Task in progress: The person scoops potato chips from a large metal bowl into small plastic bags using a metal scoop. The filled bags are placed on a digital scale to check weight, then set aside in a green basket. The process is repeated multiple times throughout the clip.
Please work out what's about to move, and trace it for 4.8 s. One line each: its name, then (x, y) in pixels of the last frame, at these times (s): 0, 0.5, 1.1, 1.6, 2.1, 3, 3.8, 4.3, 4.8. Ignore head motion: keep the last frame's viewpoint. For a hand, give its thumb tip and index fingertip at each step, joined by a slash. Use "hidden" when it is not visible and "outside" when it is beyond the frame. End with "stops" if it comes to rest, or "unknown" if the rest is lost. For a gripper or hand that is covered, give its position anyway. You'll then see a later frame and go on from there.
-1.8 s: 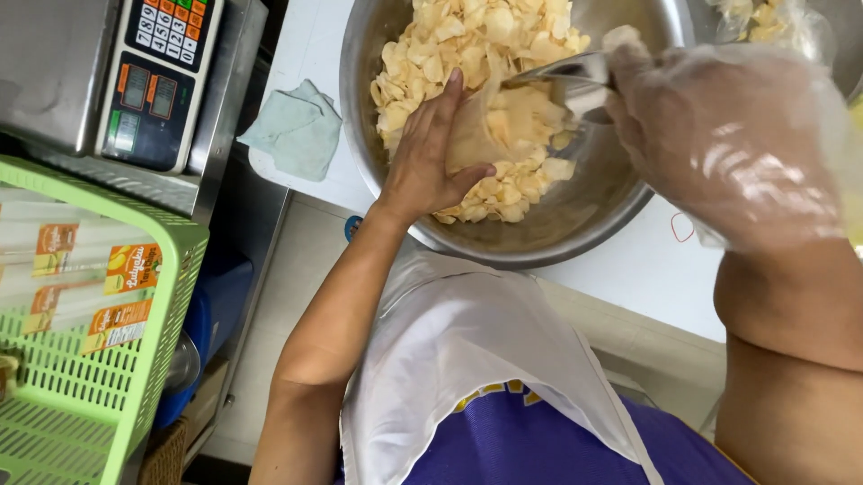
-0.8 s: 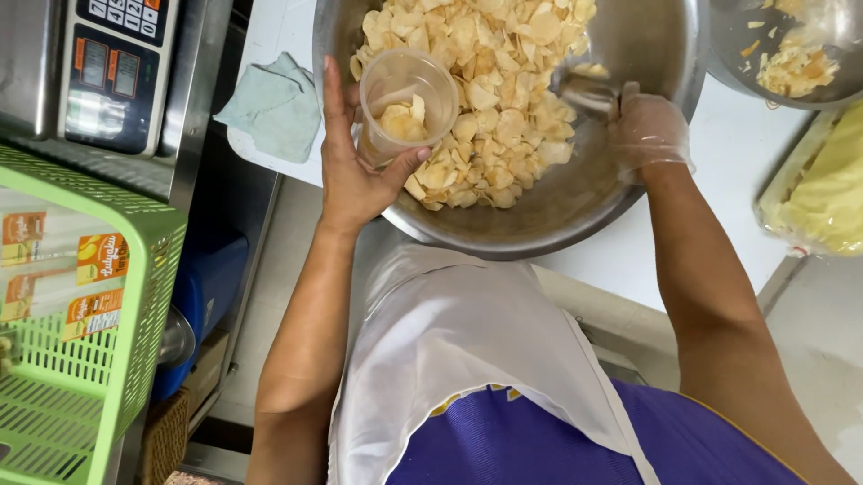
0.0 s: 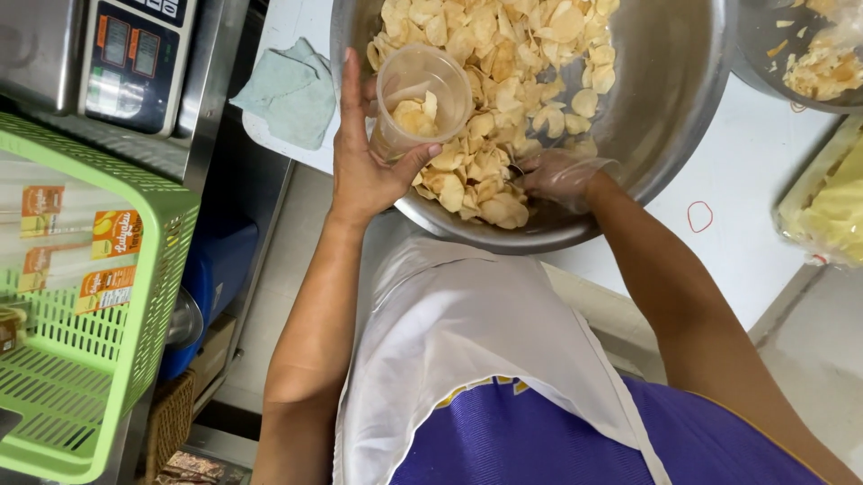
metal scoop: (519, 175) (556, 100) (566, 62) (609, 101) (520, 166) (584, 89) (589, 7) outside outside
clear plastic funnel cup: (423, 94) (451, 94) (486, 89) (490, 78) (448, 87) (511, 115) (471, 94) (417, 62) (355, 80)
clear chip bag with orange label: (401, 135) (427, 119) (466, 116) (460, 113) (428, 122) (487, 140) (444, 111) (377, 90) (324, 87)
left hand: (441, 144)/(345, 55) (460, 146)/(390, 47) (505, 139)/(446, 30) (495, 124)/(423, 26) (468, 130)/(382, 42) (491, 152)/(461, 57) (471, 140)/(433, 14) (401, 125)/outside (355, 137)/(266, 5)
right hand: (520, 186)/(517, 183) (608, 104)/(607, 106) (619, 66)/(646, 52) (656, 105)/(658, 104) (529, 180)/(522, 161) (633, 77)/(665, 77) (556, 95)/(561, 74) (458, 97)/(457, 78) (412, 93)/(403, 94)

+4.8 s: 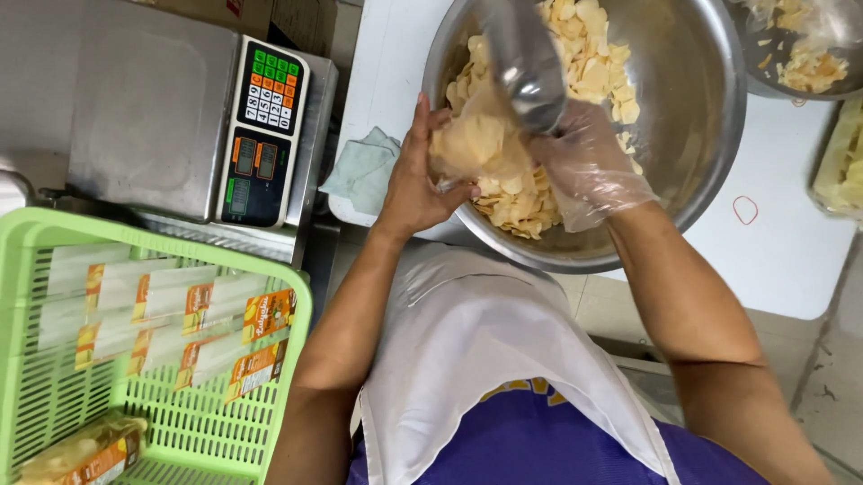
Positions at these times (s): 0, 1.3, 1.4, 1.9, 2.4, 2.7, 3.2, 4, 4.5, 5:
metal scoop: (523, 67) (519, 66) (540, 66) (539, 73) (633, 56) (682, 63) (715, 94) (696, 104) (615, 185) (612, 196)
clear plastic funnel cup: (485, 141) (485, 145) (485, 142) (490, 149) (532, 118) (580, 124) (639, 130) (636, 110) stops
clear chip bag with orange label: (458, 152) (450, 156) (442, 156) (453, 162) (446, 151) (438, 154) (440, 152) (461, 154) (464, 160) (467, 165)
left hand: (479, 188)/(419, 99) (463, 187)/(417, 112) (459, 183)/(409, 118) (468, 195)/(430, 113) (462, 180)/(406, 111) (463, 183)/(399, 110) (457, 167)/(402, 111) (479, 180)/(425, 134) (484, 181)/(441, 150) (487, 188)/(446, 158)
right hand: (533, 143)/(528, 144) (534, 147)/(528, 152) (530, 143)/(530, 149) (528, 142)/(527, 146) (579, 133)/(568, 115) (613, 138)/(609, 134) (662, 139)/(660, 148) (686, 145)/(693, 129) (641, 178)/(652, 183) (640, 188)/(625, 182)

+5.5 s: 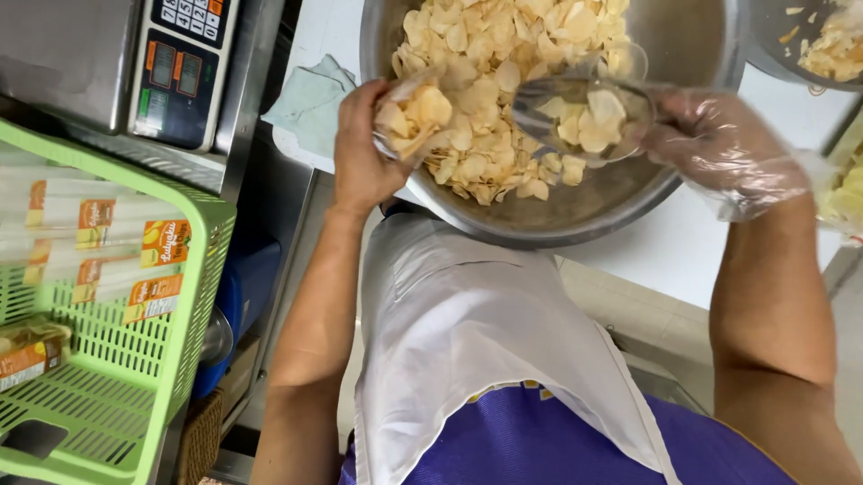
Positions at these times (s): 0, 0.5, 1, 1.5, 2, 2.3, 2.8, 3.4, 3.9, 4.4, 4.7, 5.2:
metal scoop: (583, 119) (589, 55) (539, 166) (563, 159) (580, 100) (587, 87) (620, 96) (566, 154) (553, 160) (527, 156) (526, 154) (566, 163)
clear chip bag with orange label: (413, 117) (433, 119) (413, 115) (425, 103) (481, 103) (493, 105) (474, 99) (353, 55) outside outside outside outside
left hand: (435, 149)/(388, 83) (437, 155)/(395, 79) (421, 145)/(378, 80) (429, 137)/(389, 65) (469, 138)/(463, 53) (475, 145)/(463, 55) (454, 143)/(435, 54) (374, 94)/(323, 30) outside outside outside (82, 1)/outside
right hand: (633, 137)/(619, 127) (657, 73)/(656, 33) (562, 163)/(568, 165) (599, 159)/(591, 148) (653, 97)/(649, 66) (643, 76)/(643, 45) (660, 110)/(648, 97) (603, 163)/(603, 147) (572, 181)/(582, 169) (541, 187)/(553, 171) (539, 183)/(551, 170) (586, 180)/(599, 179)

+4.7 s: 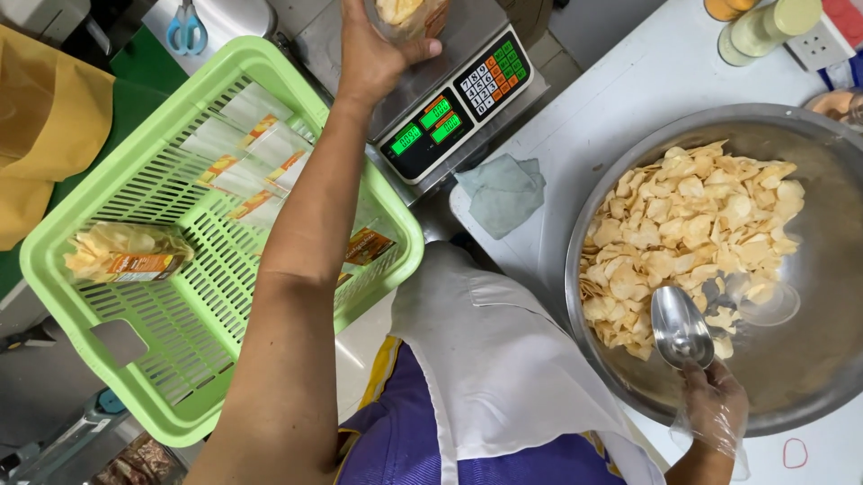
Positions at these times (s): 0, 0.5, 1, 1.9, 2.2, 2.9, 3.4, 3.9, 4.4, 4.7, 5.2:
metal scoop: (681, 329) (698, 348) (666, 354) (721, 358) (783, 370) (831, 321) (820, 340) (721, 347) (711, 349) (714, 336) (705, 338)
clear chip bag with orange label: (411, 16) (404, 20) (423, 25) (687, 195) (693, 234) (717, 277) (711, 264) (701, 191) outside outside (396, 15)
left hand: (442, 43)/outside (434, 48)/outside (439, 35)/outside (655, 221)/(695, 153) (650, 253)/(701, 191) (660, 291)/(721, 217) (643, 276)/(712, 204) (668, 214)/(700, 136) (412, 2)/outside (425, 34)/outside (435, 48)/outside
right hand: (688, 362)/(696, 353) (718, 376)/(722, 377) (652, 369)/(672, 358) (752, 392)/(747, 372) (823, 416)/(817, 394) outside (853, 384)/(848, 361) (747, 399)/(744, 411) (711, 385)/(708, 392) (713, 372)/(708, 373) (705, 371)/(701, 369)

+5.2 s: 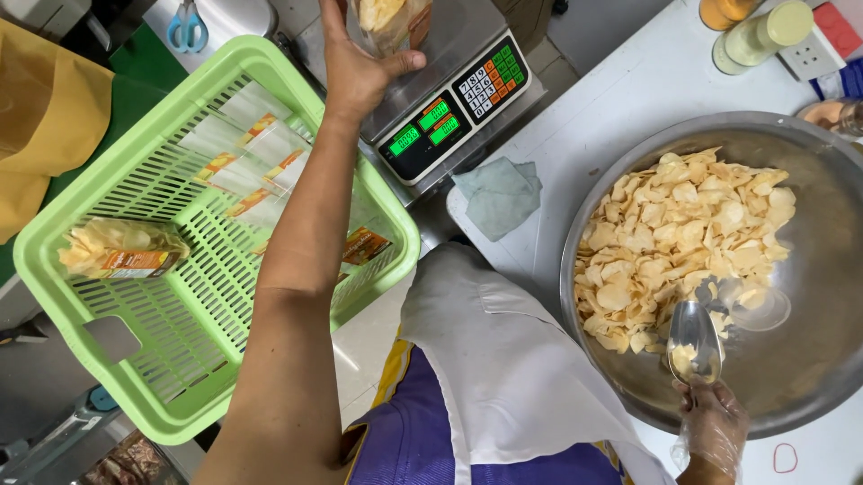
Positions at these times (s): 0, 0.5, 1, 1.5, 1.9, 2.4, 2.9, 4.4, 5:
metal scoop: (693, 344) (698, 350) (728, 338) (845, 331) outside (717, 319) (694, 371) (699, 313) (648, 302)
clear chip bag with orange label: (391, 22) (390, 25) (520, 61) (697, 282) (687, 279) (507, 258) (405, 23) hidden (150, 277)
left hand: (429, 54)/outside (424, 51)/outside (522, 101)/(510, 23) (658, 299)/(700, 230) (661, 315)/(670, 244) (514, 300)/(477, 229) (418, 63)/(379, 15) unknown
right hand: (693, 377)/(689, 374) (696, 384)/(698, 388) (747, 386)/(743, 393) outside outside (726, 359)/(719, 359) (696, 408)/(698, 399) (699, 346)/(686, 345) (647, 337)/(643, 329)

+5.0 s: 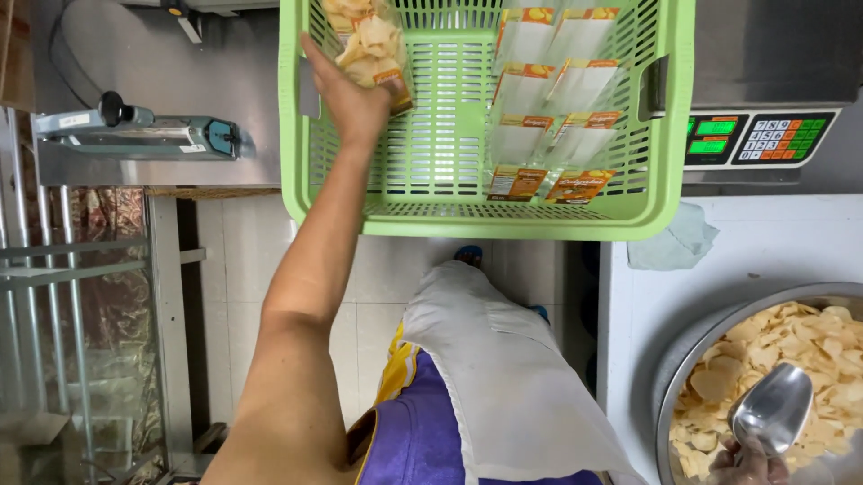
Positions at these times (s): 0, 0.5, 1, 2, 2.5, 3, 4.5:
metal scoop: (771, 408) (753, 404) (760, 410) (740, 417) (733, 418) (728, 410) outside
clear chip bag with orange label: (375, 61) (371, 50) (361, 34) (366, 51) (371, 54) (373, 82) (486, 173)
left hand: (390, 83)/(298, 31) (400, 63)/(296, 33) (385, 52)/(271, 13) (397, 66)/(289, 1) (387, 65)/outside (389, 106)/(327, 1) (552, 121)/(573, 108)
right hand: (749, 435)/(744, 426) (734, 432)/(729, 425) (739, 440)/(739, 430) (719, 446)/(723, 440) (710, 449)/(712, 439) (704, 443)/(710, 430) outside

